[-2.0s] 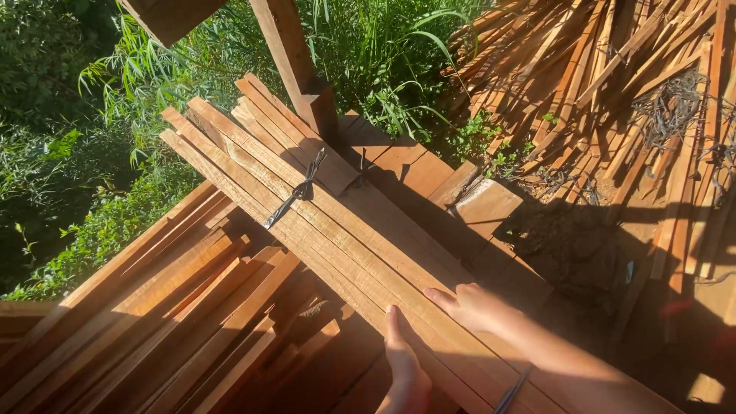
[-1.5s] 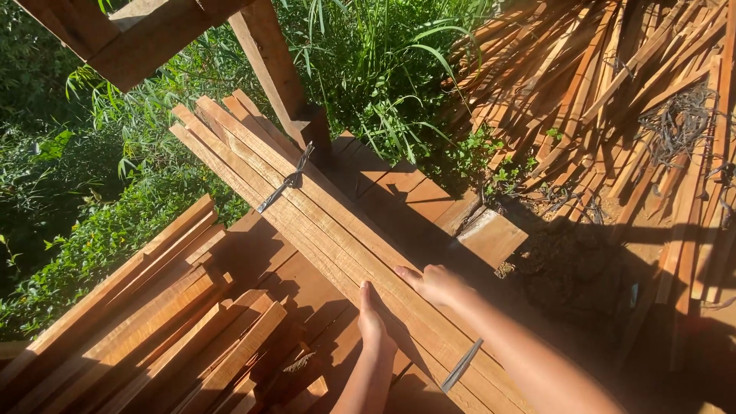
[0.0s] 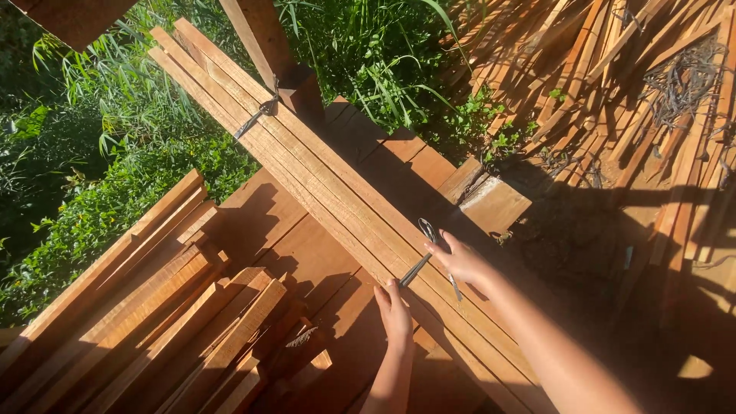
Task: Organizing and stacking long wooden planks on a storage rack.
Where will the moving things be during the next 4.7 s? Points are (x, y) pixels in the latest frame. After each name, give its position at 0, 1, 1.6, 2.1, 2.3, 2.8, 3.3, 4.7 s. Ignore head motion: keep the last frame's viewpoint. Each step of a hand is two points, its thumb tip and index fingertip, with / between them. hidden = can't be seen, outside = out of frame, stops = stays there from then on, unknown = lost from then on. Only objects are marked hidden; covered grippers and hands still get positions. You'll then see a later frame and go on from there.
tied bundle of wooden planks: (416, 269) (419, 263) (428, 281) (435, 284) (434, 283) (447, 298) (478, 320) (486, 334)
left hand: (392, 281)/(378, 283) outside/(508, 406) outside outside outside outside outside outside
right hand: (427, 246)/(444, 235) (574, 397)/(567, 374) outside/(593, 401) outside/(595, 398) outside/(591, 391) outside/(605, 404) outside outside

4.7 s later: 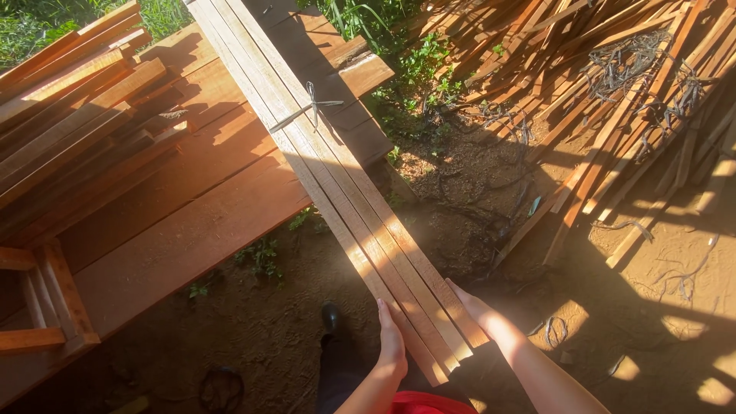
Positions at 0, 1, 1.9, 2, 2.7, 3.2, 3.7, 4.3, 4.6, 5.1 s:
tied bundle of wooden planks: (297, 115) (299, 119) (297, 121) (297, 123) (290, 108) (284, 104) outside stops
left hand: (380, 302)/(383, 301) (317, 251)/(323, 255) (275, 114)/(271, 128) (270, 105)/(273, 112) (266, 95)/(274, 108) (265, 90)/(273, 98) (192, 119)/(170, 100) outside outside outside
right hand: (449, 279)/(435, 291) (410, 219)/(421, 220) (307, 108)/(332, 111) (302, 108)/(330, 117) (298, 91)/(303, 105) (300, 93)/(326, 96) (237, 98)/(247, 76) (58, 161)/(69, 135) (12, 181)/(26, 158) outside

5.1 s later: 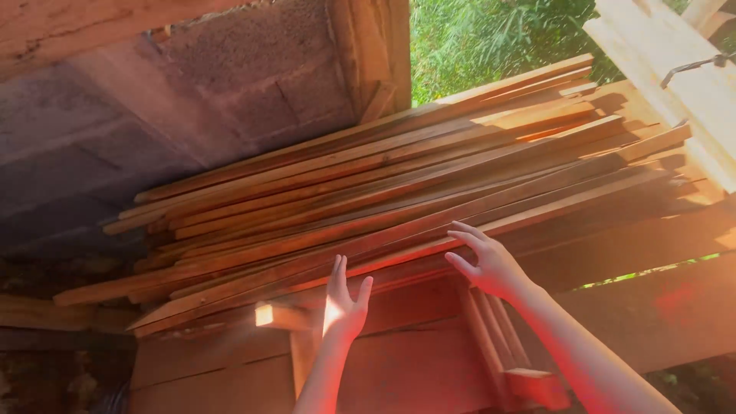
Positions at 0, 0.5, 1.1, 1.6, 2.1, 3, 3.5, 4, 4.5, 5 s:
long wooden plank with pointed end: (397, 235) (397, 235) (395, 256) (393, 263) (388, 281) (404, 329) (396, 322) (403, 325) (414, 375) (412, 381)
left hand: (367, 281)/(343, 257) (353, 282)/(334, 258) (351, 274)/(340, 248) (343, 276)/(342, 258) (337, 297)/(316, 273) (375, 350)/(367, 335) (359, 340)/(349, 324) (367, 352)/(351, 326) (378, 404)/(367, 384) (377, 403)/(363, 385)
right hand: (452, 259)/(452, 234) (405, 266)/(410, 241) (411, 250)/(413, 219) (415, 248)/(419, 226) (405, 275)/(413, 250) (431, 332)/(429, 310) (412, 323)/(414, 304) (424, 325)/(433, 305) (442, 377)/(451, 353) (445, 387)/(454, 362)

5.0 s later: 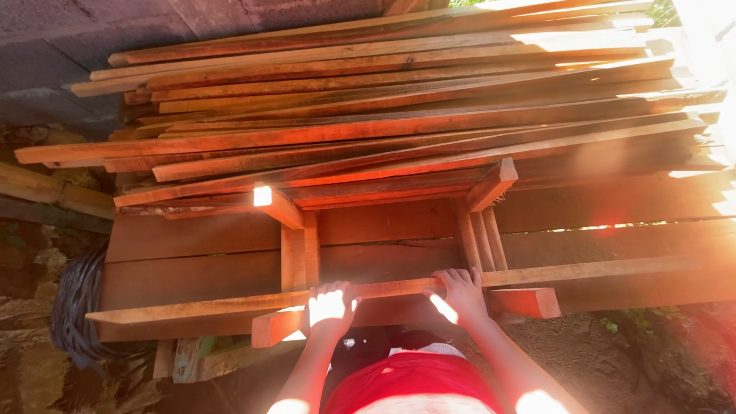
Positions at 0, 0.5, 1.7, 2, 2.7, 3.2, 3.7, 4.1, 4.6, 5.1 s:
long wooden plank: (379, 160) (379, 160) (379, 160) (379, 160) (379, 160) (379, 160) (382, 163) (387, 167) (390, 170) (391, 263)
left hand: (357, 300)/(345, 284) (359, 305)/(346, 288) (365, 303)/(359, 298) (361, 301)/(350, 281) (362, 299)/(348, 292) (381, 260)/(369, 250) (350, 193)/(340, 162) (345, 187)/(344, 169) (327, 185)/(326, 160) (345, 276)/(345, 259)
right hand: (426, 293)/(439, 274) (426, 297)/(436, 278) (414, 296)/(423, 283) (415, 298)/(421, 279) (416, 296)/(434, 280) (418, 238)/(425, 234) (421, 176)/(431, 146) (429, 168)/(433, 141) (445, 176)/(462, 151) (429, 268)/(437, 247)

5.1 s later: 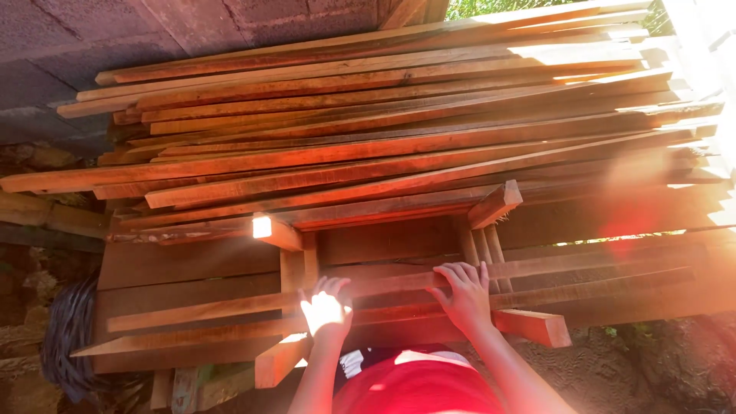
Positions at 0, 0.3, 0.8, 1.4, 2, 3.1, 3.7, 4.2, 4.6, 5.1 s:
long wooden plank: (393, 283) (395, 281) (390, 283) (385, 284) (388, 274) (389, 299) stops
left hand: (346, 297)/(346, 279) (344, 298)/(342, 281) (352, 299)/(341, 282) (351, 297)/(342, 281) (362, 324)/(360, 307) (361, 327)/(345, 288) (367, 326)/(354, 289) (370, 327)/(359, 296) (375, 317)/(358, 289) (347, 201)/(339, 185)
right hand: (433, 288)/(440, 267) (425, 285)/(430, 266) (422, 288)/(430, 268) (421, 288)/(429, 268) (416, 276)/(423, 255) (407, 305)/(416, 288) (405, 302)/(415, 286) (407, 327)/(410, 288) (397, 301)/(410, 284) (400, 193)/(406, 171)

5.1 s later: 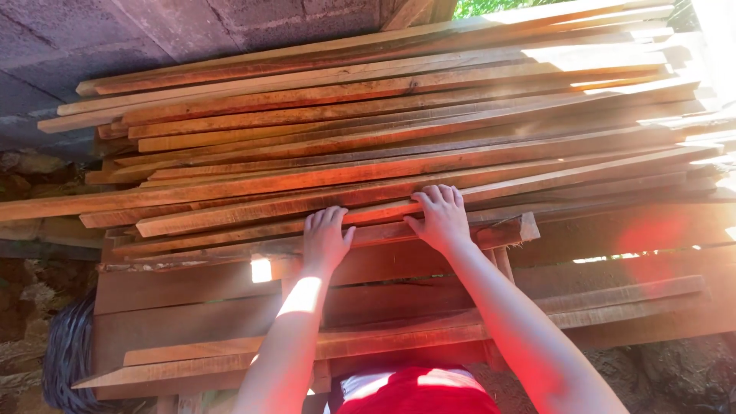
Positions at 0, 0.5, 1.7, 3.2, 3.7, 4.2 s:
long wooden plank: (362, 195) (362, 195) (364, 195) (368, 284) (373, 296) (375, 311)
left hand: (352, 225)/(343, 207) (350, 219)/(327, 191) (346, 206)/(333, 192) (368, 296)/(357, 279) (390, 356)/(392, 334) (389, 352)/(391, 336)
right hand: (409, 218)/(415, 195) (412, 208)/(429, 174) (442, 196)/(467, 180) (395, 292)/(409, 272) (405, 300)/(412, 283) (406, 316)/(414, 295)

